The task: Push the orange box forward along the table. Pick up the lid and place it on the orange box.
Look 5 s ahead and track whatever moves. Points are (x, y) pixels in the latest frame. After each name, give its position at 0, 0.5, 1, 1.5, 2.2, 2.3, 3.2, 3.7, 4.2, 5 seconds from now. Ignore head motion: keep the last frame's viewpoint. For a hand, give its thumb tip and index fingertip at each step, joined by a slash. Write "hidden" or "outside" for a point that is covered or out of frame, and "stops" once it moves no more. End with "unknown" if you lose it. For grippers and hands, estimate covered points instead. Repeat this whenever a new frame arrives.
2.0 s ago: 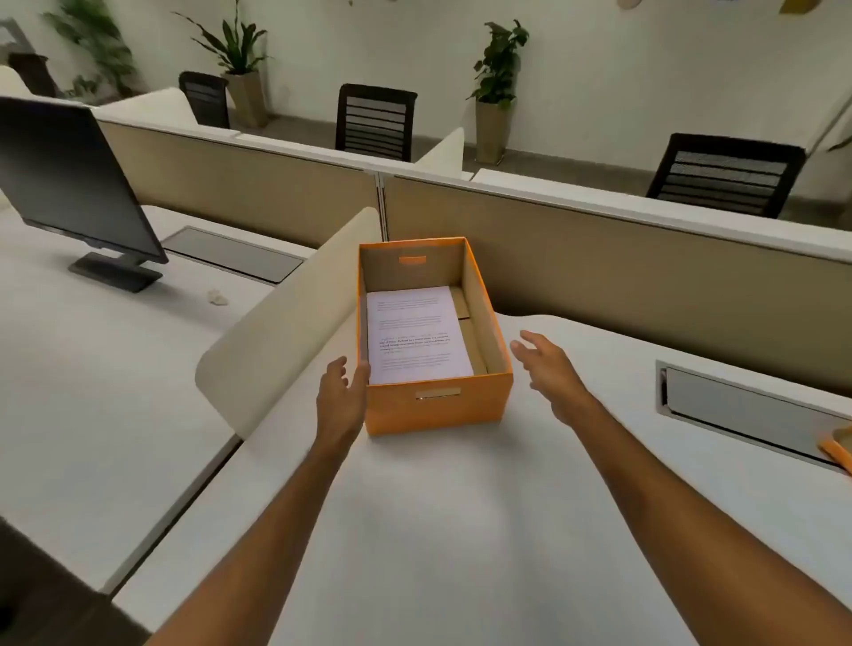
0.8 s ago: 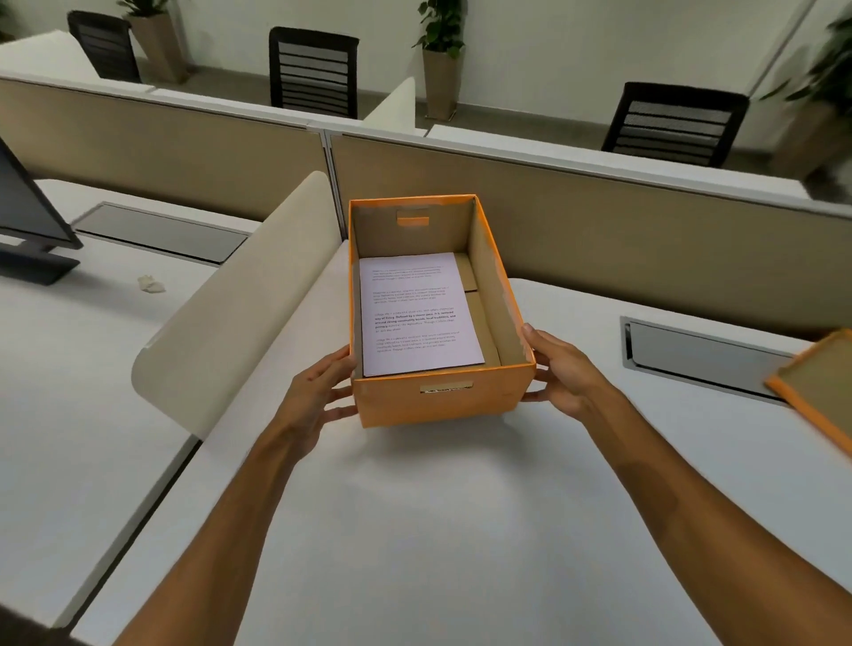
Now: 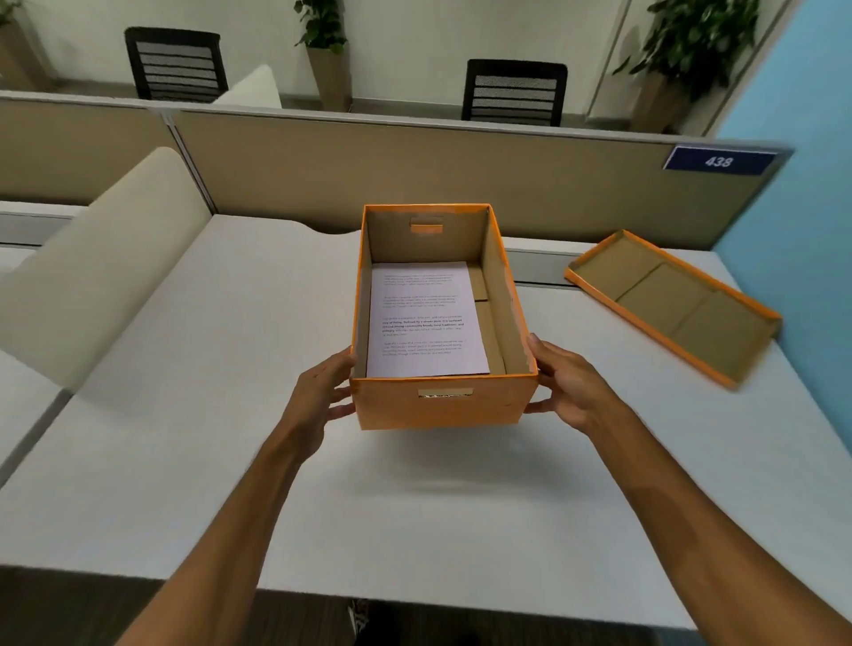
orange cardboard box: (438, 320) (497, 375) (492, 405) (493, 408) (467, 386) stops
orange box lid: (672, 305) (672, 305) (672, 305) (672, 305) (672, 305) (672, 305) (672, 305) (662, 301) (669, 300) (669, 212)
left hand: (353, 347)/(366, 346) (424, 423)/(430, 413) (417, 469)/(425, 452) (419, 477)/(419, 456) (591, 466)/(573, 411) (623, 458)/(604, 404) (709, 349)/(674, 335) (689, 336)/(674, 344) (708, 320)/(692, 315) (772, 284)/(738, 266)
right hand: (527, 336)/(510, 340) (621, 426)/(591, 423) (613, 478)/(588, 468) (623, 482)/(594, 478) (692, 471)/(688, 450) (710, 460)/(706, 440) (759, 373)/(763, 371) (750, 367)/(755, 363) (771, 358)/(764, 358) (733, 319)/(748, 302)

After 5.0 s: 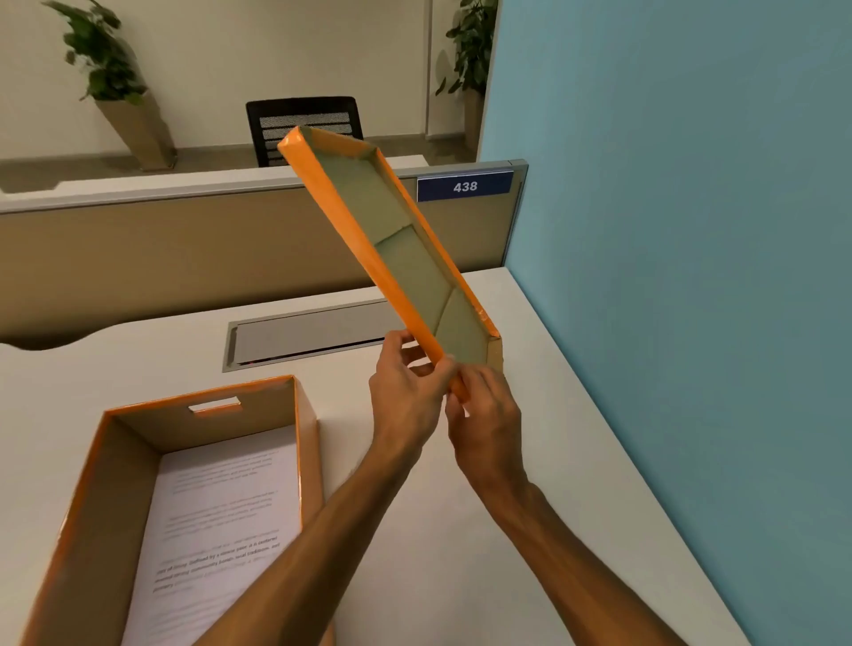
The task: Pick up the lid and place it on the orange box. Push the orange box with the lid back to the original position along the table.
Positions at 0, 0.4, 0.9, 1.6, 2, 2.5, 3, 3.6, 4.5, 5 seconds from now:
orange box lid: (397, 260) (399, 210) (355, 277) (272, 422) (206, 493) (203, 529) (214, 538) (222, 534) (249, 560) (253, 558)
left hand: (454, 350)/(425, 332) (377, 348)/(348, 319) (202, 416)/(213, 395) outside/(47, 611) outside outside outside outside/(3, 641) (80, 432)/(90, 449) (86, 436)/(94, 447)
right hand: (441, 390)/(454, 366) (415, 387)/(441, 371) (416, 428)/(436, 378) (409, 551)/(418, 513) (326, 601)/(337, 563) (296, 618)/(288, 618) (301, 625)/(306, 603) (303, 623)/(307, 596) (277, 386)/(288, 370) (284, 387)/(291, 372)

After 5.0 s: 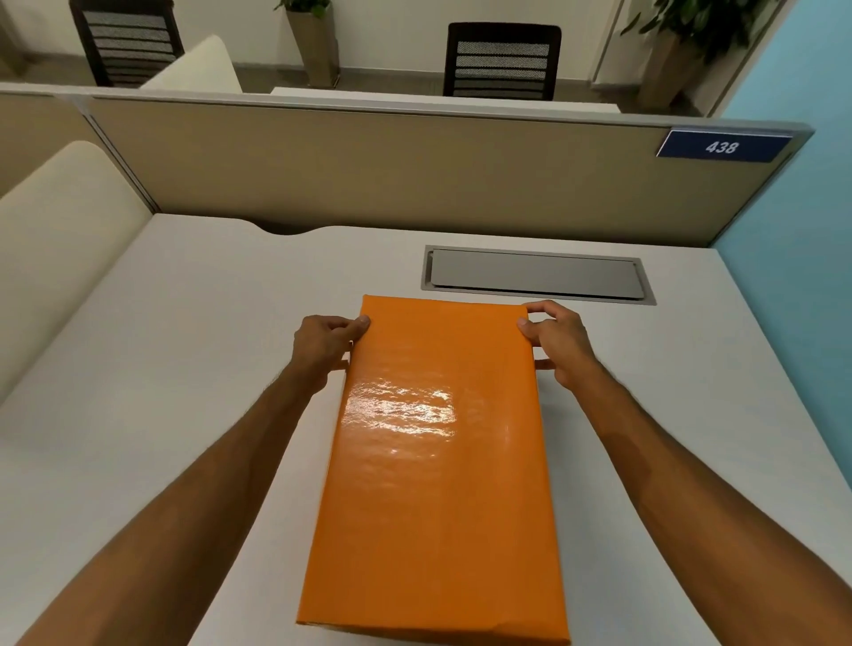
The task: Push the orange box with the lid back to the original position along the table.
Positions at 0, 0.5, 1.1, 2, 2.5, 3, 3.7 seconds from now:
orange cardboard box: outside outside outside (297, 560) (142, 451) (73, 359) (68, 320)
orange box lid: (441, 456) (439, 455) (437, 472) (295, 390) (165, 313) (106, 253) (102, 228)
left hand: (368, 315)/(359, 325) (343, 398)/(347, 387) (349, 517)/(332, 455) (193, 427)/(187, 400) (70, 344)/(74, 323) (21, 266)/(33, 258) (26, 236)/(38, 230)
right hand: (521, 318)/(525, 305) (531, 389)/(538, 375) (537, 513)/(543, 469) (380, 415)/(405, 375) (222, 335)/(278, 312) (145, 265)/(208, 256) (135, 241)/(195, 234)

